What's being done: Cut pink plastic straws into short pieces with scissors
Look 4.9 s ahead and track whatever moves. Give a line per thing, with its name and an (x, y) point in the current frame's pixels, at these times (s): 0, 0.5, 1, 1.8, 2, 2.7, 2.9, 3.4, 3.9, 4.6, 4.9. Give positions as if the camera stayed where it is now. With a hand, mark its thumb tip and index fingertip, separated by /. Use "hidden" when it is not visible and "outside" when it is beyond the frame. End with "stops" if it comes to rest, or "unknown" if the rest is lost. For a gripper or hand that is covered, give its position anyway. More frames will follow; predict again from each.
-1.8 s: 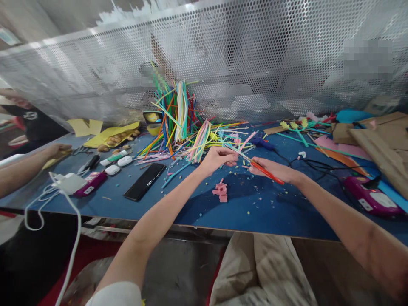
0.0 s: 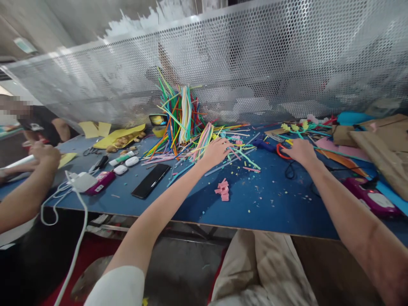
pink plastic straw: hidden hidden hidden (254, 158) (253, 158) (248, 159) (239, 166) (248, 165) (243, 159) (252, 153) (251, 153)
left hand: (231, 151)/(233, 147) (227, 144)/(230, 144) (226, 143)/(229, 143) (228, 176)/(220, 176) (225, 183)/(223, 183) (232, 165)/(234, 165) (235, 167)/(240, 165) (237, 168)/(243, 169) (237, 166)/(242, 166) (241, 160)/(239, 152) (241, 161)/(240, 155)
right hand: (282, 150)/(290, 149) (285, 146)/(290, 143) (261, 149)/(260, 148) (250, 159)/(249, 159) (250, 159)/(249, 159) (248, 161)/(247, 161) (249, 167)/(240, 166) (256, 162)/(251, 152) (251, 159)/(244, 157) (245, 160)/(244, 159) (244, 160)/(244, 160)

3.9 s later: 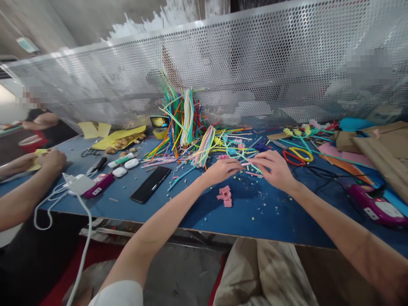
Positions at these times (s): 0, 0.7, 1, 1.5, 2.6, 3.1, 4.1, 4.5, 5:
red and yellow handled scissors: (288, 151) (288, 151) (288, 151) (288, 151) (288, 151) (288, 151) (275, 151) (268, 151) (268, 151)
pink plastic straw: (247, 164) (256, 158) (255, 158) (249, 158) (251, 158) (247, 157) (240, 150) (249, 159) (249, 157)
left hand: (240, 171)/(246, 171) (245, 166)/(242, 157) (246, 166)/(244, 159) (247, 170)/(245, 160) (248, 168)/(248, 163) (247, 167)/(247, 167) (241, 160)/(241, 159) (248, 168)/(248, 168) (246, 166)/(247, 166)
right hand: (256, 165)/(249, 162) (250, 165)/(248, 164) (249, 165)/(248, 165) (248, 165)/(246, 164) (249, 163)/(248, 162) (264, 153)/(262, 154) unknown

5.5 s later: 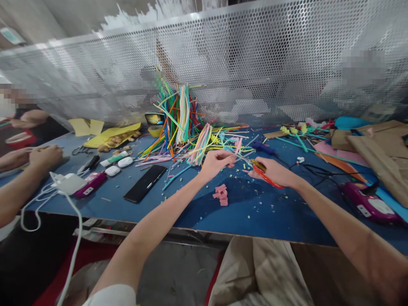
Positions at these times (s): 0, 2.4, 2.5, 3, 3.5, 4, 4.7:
red and yellow handled scissors: (256, 167) hidden (271, 144) (257, 154) (258, 155) (254, 159) (261, 157)
pink plastic straw: (238, 149) (238, 168) (238, 168) (238, 168) (237, 162) (242, 158) (248, 164)
left hand: (235, 159)/(235, 159) (230, 154)/(229, 157) (231, 156)/(231, 157) (242, 170)/(243, 171) (241, 165)/(240, 166) (240, 158)/(240, 162) (225, 183)/(224, 184)

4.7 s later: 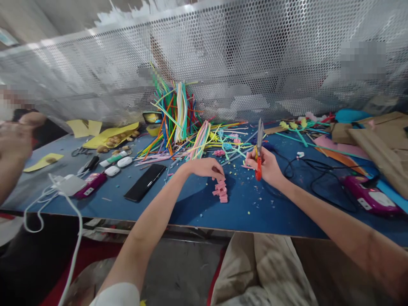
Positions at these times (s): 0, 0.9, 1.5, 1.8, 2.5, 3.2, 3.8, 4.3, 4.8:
red and yellow handled scissors: (259, 153) (260, 152) (259, 152) (257, 154) (258, 153) (254, 165) (253, 167) stops
pink plastic straw: (246, 160) (246, 161) (243, 164) (243, 162) (244, 161) (236, 156) stops
left hand: (224, 180)/(223, 181) (232, 171)/(233, 171) (241, 162)/(239, 164) (243, 163)/(242, 164) (244, 166)/(244, 164) (235, 155)/(235, 155) stops
right hand: (246, 163)/(254, 159) (247, 162)/(254, 158) (247, 161)/(253, 159) (245, 162)/(252, 159) (246, 161)/(251, 157) (246, 173)/(256, 170) (247, 176)/(253, 173) (247, 178)/(250, 173) (250, 175)/(253, 174)

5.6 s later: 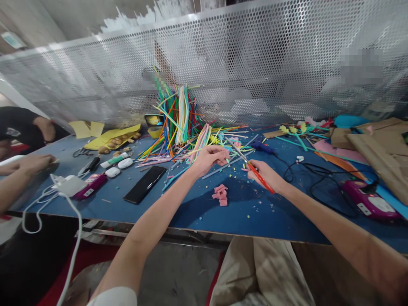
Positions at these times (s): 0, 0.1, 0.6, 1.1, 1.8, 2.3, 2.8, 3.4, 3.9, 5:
red and yellow handled scissors: (251, 167) (253, 164) (252, 169) (253, 167) (251, 164) (280, 155) (284, 155) stops
left hand: (229, 155)/(228, 154) (226, 152)/(226, 153) (219, 144)/(219, 145) (230, 155)/(229, 156) (236, 160)/(236, 161) (230, 151)/(231, 149) (236, 155)/(237, 155) (243, 162)/(244, 157) (240, 160)/(241, 157) (224, 178)/(222, 184)
right hand: (248, 175)/(250, 173) (250, 173)/(253, 171) (254, 176)/(256, 164) (255, 172)/(257, 160) (251, 169)/(257, 157) (276, 155)/(290, 149) (268, 152)/(271, 143) (244, 167)/(239, 159) (246, 164)/(243, 157) (251, 165)/(246, 160)

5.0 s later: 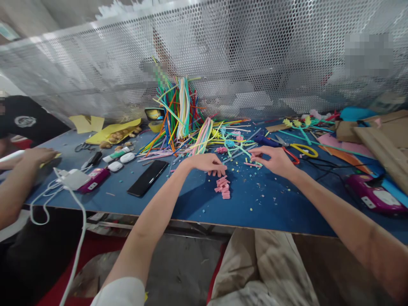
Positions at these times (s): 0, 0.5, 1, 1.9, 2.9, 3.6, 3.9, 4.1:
left hand: (226, 171)/(224, 177) (227, 177)/(226, 177) (224, 173)/(221, 174) (219, 178)/(218, 179) (235, 162)/(235, 163) (244, 158)/(243, 150) stops
right hand: (254, 158)/(249, 153) (253, 160)/(248, 154) (253, 161)/(248, 155) (253, 160)/(248, 155) (245, 166)/(242, 160) (244, 165)/(242, 153) (246, 163)/(243, 155) (246, 163)/(244, 155)

